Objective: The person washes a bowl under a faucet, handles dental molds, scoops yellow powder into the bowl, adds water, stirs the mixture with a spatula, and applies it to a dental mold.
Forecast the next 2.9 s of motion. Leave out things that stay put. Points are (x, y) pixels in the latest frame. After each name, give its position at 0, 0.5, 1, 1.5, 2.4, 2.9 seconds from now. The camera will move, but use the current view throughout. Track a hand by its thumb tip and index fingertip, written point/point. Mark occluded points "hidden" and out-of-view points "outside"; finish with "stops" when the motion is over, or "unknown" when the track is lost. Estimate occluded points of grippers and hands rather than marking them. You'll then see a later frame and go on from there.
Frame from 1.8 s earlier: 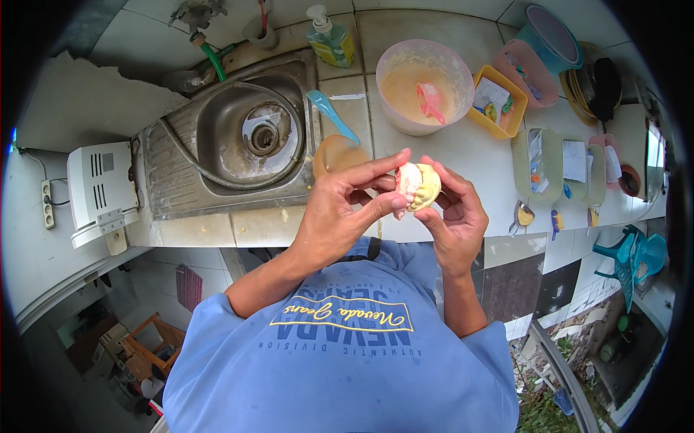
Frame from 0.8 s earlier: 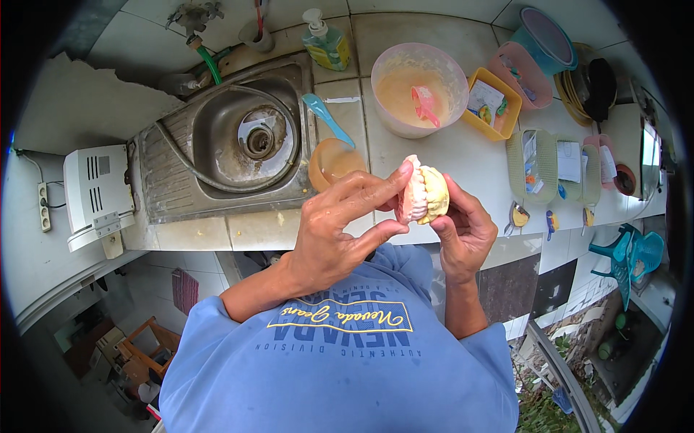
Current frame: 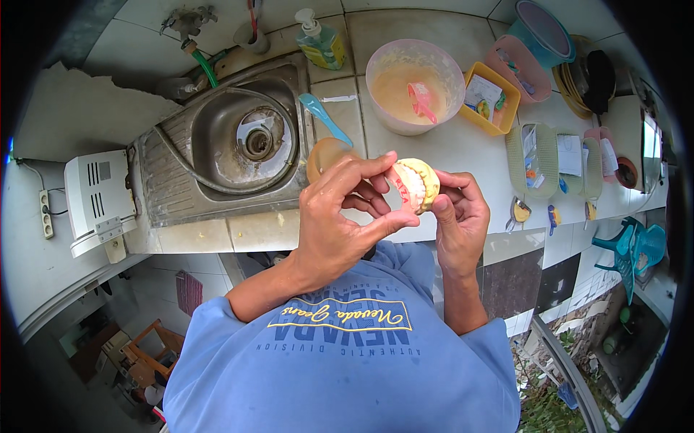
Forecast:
yellow and pink dental mold set: (413, 185) (402, 179) (393, 185) (395, 199) (387, 212) (387, 213)
left hand: (415, 218)/(395, 152) (413, 215)/(379, 159) (399, 217)/(368, 180) (394, 221)/(398, 152) (400, 235)/(402, 172) (403, 239)/(402, 177)
right hand: (440, 195)/(435, 170) (422, 201)/(424, 158) (401, 214)/(412, 157) (405, 222)/(416, 169) (405, 233)/(430, 199) (405, 240)/(426, 204)

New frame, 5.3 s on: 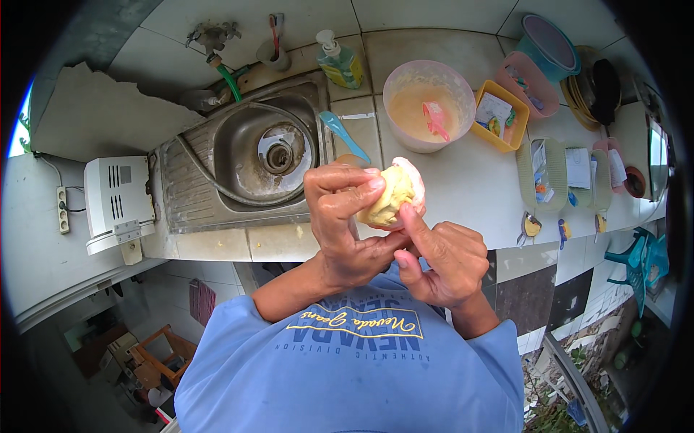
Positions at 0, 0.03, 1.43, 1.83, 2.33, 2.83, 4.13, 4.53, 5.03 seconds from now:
yellow and pink dental mold set: (394, 195) (393, 195) (414, 193) (429, 201) (443, 217) (435, 220) hidden hidden hidden
pink measuring scoop: (435, 119) (435, 119) (435, 119) (435, 119) (435, 119) (435, 119) (427, 115) (422, 100) (421, 106)
left hand: (423, 213)/(379, 182) (422, 212)/(378, 179) (419, 218)/(404, 162) (435, 214)/(427, 175) (426, 194)/(432, 187) (422, 202)/(427, 201) (325, 209)/(343, 218) (331, 187)/(372, 206) (339, 172)/(371, 176)
right hand: (398, 240)/(403, 201) (400, 243)/(406, 205) (428, 216)/(450, 164) (433, 213)/(439, 174) (451, 225)/(446, 181) (444, 214)/(438, 197) (438, 118)/(453, 111) (434, 103)/(442, 105) (442, 106)/(444, 111)

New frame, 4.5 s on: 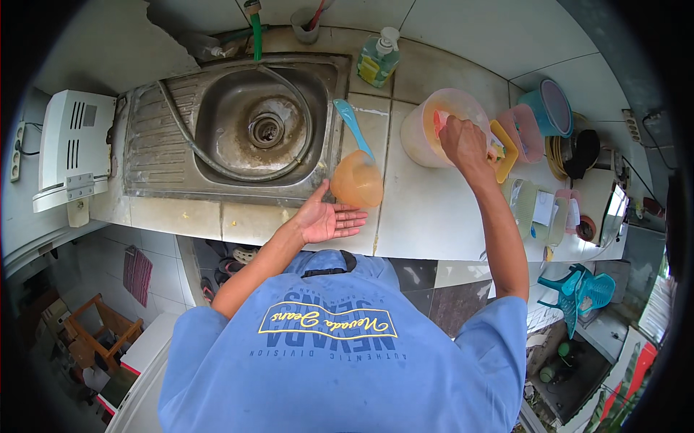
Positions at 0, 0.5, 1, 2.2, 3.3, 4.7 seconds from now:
orange mixing bowl: (357, 181) (359, 186) (379, 156) (385, 160) (361, 164) (215, 163)
pink measuring scoop: (441, 121) (440, 126) (432, 148) (424, 135) (445, 145) (445, 145)
blue spatula: (354, 126) (354, 126) (354, 126) (354, 126) (354, 126) outside
left hand: (326, 176)/(360, 203) (338, 162)/(367, 173) (350, 142)/(379, 142) (354, 133)/(375, 140) (331, 150)/(357, 141) (215, 156)/(228, 143)
right hand: (448, 126)/(453, 129) (456, 132)/(453, 135) (449, 182)/(452, 167) (445, 132)/(446, 138) (467, 148)/(479, 136) outside

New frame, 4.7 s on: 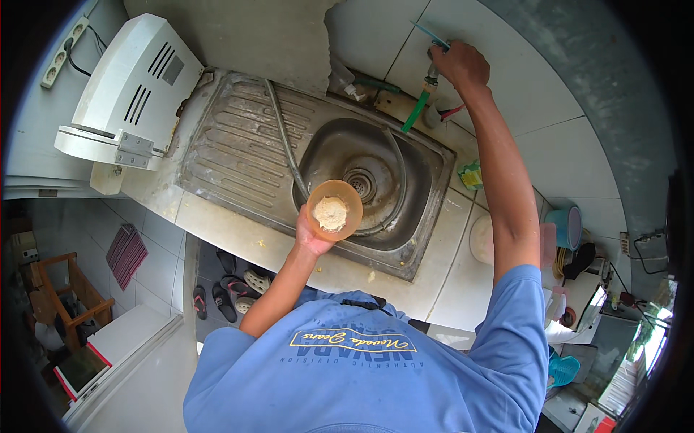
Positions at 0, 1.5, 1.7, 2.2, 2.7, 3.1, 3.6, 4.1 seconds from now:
orange mixing bowl: (334, 210) (378, 157) (382, 153) (372, 177) (370, 180) (372, 180) (370, 174) (374, 169)
blue spatula: (432, 36) (451, 76) (451, 115) (391, 175) (373, 190) (375, 191) (385, 188) (386, 157)
left hand: (313, 195)/(332, 188) (357, 150)/(374, 142) (360, 148)/(377, 140) (348, 162)/(368, 156) (345, 168)/(364, 160) (346, 165)/(364, 161) (349, 160)/(370, 153) (352, 151)/(375, 149)
right hand: (437, 46)/(451, 54) (463, 91)/(475, 85) (465, 137)/(464, 126) (407, 182)/(405, 180) (397, 193)/(392, 189) (388, 196)/(385, 199) (402, 190)/(401, 191) (403, 163)/(395, 157)

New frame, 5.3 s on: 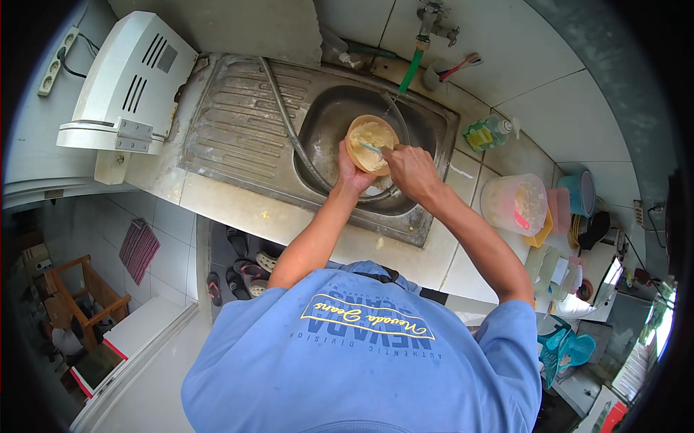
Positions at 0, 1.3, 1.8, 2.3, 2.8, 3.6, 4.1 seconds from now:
orange mixing bowl: (372, 145) (369, 155) (366, 157) (368, 139) (373, 126) (363, 148) (383, 159)
blue spatula: (374, 149) (370, 154) (371, 172) (376, 166) (382, 142) (363, 161) (384, 171)
left hand: (346, 132)/(368, 124) (349, 139)/(370, 132) (342, 128)/(367, 131) (342, 119)/(363, 118) (349, 115)/(371, 112) (338, 133)/(361, 128) (356, 139)/(381, 136)
right hand: (399, 156)/(398, 156) (397, 164)/(399, 166) (388, 172)/(392, 170) (392, 165)/(392, 170) (403, 145)/(402, 147) (391, 167)/(393, 164) (409, 188)/(410, 186)

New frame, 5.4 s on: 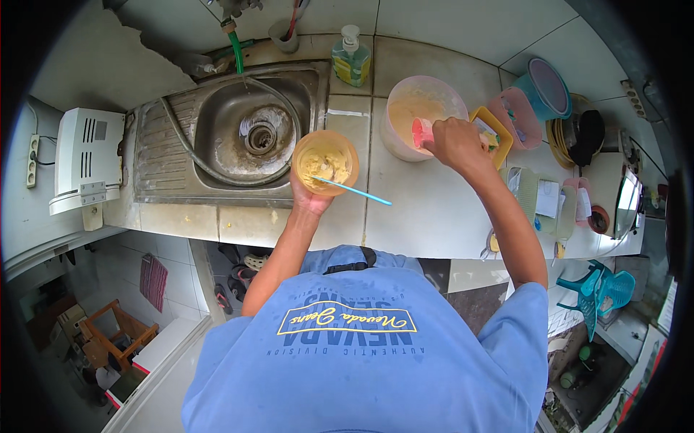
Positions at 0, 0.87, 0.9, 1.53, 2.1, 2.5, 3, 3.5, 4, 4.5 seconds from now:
orange mixing bowl: (325, 163) (343, 169) (345, 168) (363, 162) (370, 162) (364, 156) (348, 153) (341, 150) (335, 150) (332, 147)
pink measuring scoop: (423, 133) (419, 126) (418, 129) (431, 124) (423, 119) (425, 131) stops
blue spatula: (351, 189) (363, 202) (365, 201) (382, 195) (388, 198) (370, 180) (367, 164) (346, 168) (337, 172) (332, 167)
left hand: (298, 148)/(319, 137) (319, 152)/(341, 146) (321, 151)/(343, 146) (338, 146)/(362, 140) (343, 143)/(367, 135) (334, 144)/(356, 133) (317, 144)/(340, 130) (307, 143)/(330, 126) (304, 144)/(325, 126) (302, 136)/(325, 123)
right hand: (429, 135)/(442, 132) (437, 123)/(445, 129) (436, 126)/(445, 131) (459, 139)/(456, 134) (444, 154)/(444, 138) (395, 198)/(393, 179) (391, 173)/(388, 167) (379, 168)/(375, 159) (374, 163)/(370, 155) (364, 174)/(364, 161)

